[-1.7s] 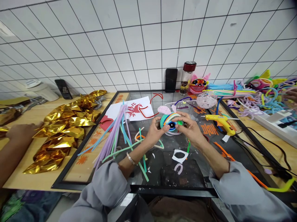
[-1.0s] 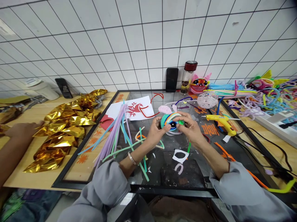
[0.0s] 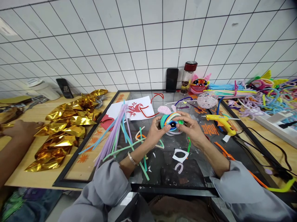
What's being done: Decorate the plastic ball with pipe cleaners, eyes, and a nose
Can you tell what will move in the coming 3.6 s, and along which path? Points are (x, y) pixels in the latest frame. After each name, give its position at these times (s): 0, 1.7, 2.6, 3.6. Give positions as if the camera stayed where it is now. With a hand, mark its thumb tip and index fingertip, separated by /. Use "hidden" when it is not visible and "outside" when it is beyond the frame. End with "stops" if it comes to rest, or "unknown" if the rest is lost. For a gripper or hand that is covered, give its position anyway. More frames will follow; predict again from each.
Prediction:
pipe-cleaner decorated ball with eyes: (171, 123) (171, 125) (165, 127) (163, 126)
right hand: (174, 125)/(173, 121) (178, 124)/(175, 109) (167, 129)/(158, 109) (175, 129)/(174, 115)

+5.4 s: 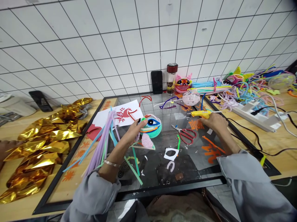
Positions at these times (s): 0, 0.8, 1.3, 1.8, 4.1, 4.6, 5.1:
yellow hot glue gun: (204, 115) (185, 112) (181, 114) (180, 115) (210, 114) (209, 117) (209, 117)
right hand: (199, 118)/(204, 120) (183, 117)/(188, 117) (184, 119)/(186, 122) (185, 120)/(184, 121) (203, 112)/(208, 115) (167, 119)/(164, 120) (166, 124)/(162, 125)

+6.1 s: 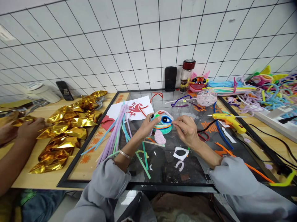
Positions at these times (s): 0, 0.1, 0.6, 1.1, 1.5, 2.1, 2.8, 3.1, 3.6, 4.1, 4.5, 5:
left hand: (161, 117)/(158, 114) (161, 117)/(158, 114) (161, 117)/(158, 115) (161, 117)/(156, 114) (161, 118)/(158, 114) (164, 121)/(158, 113) (165, 123)/(158, 114) (165, 123)/(158, 115) (165, 123)/(159, 115) stops

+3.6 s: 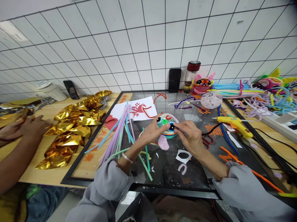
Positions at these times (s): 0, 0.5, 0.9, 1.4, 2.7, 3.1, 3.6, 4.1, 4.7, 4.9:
right hand: (176, 129)/(171, 125) (178, 129)/(173, 125) (181, 129)/(174, 125) (179, 128)/(178, 125) (177, 131)/(179, 121) (176, 132)/(179, 122) (176, 132)/(180, 122) (177, 132)/(179, 123) (176, 133)/(181, 125) (176, 132)/(182, 125)

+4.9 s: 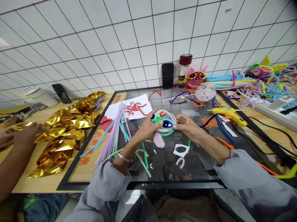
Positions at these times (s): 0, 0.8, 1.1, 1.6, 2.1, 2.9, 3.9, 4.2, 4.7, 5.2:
left hand: (163, 121)/(157, 110) (163, 122)/(157, 111) (163, 122)/(157, 110) (163, 121)/(157, 110) (163, 122)/(157, 111) (167, 123)/(164, 111) (157, 104)/(156, 103) (152, 123)/(149, 129) (165, 132)/(158, 126) unknown
right hand: (172, 127)/(177, 119) (172, 126)/(177, 120) (172, 127)/(178, 120) (172, 126)/(177, 120) (171, 129)/(176, 123) (170, 131)/(168, 122) (171, 131)/(170, 121) (171, 130)/(170, 121) (170, 127)/(170, 118) (172, 129)/(169, 117)

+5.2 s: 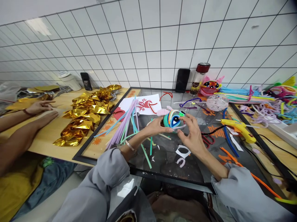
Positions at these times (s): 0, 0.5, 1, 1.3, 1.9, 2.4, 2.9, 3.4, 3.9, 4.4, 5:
right hand: (179, 130)/(178, 119) (180, 131)/(178, 120) (180, 131)/(178, 121) (180, 131)/(178, 121) (181, 131)/(177, 121) (180, 128)/(177, 122) (181, 127)/(178, 123) (183, 126)/(177, 123) (182, 125)/(180, 128) (182, 126)/(183, 131) (182, 126)/(187, 109)

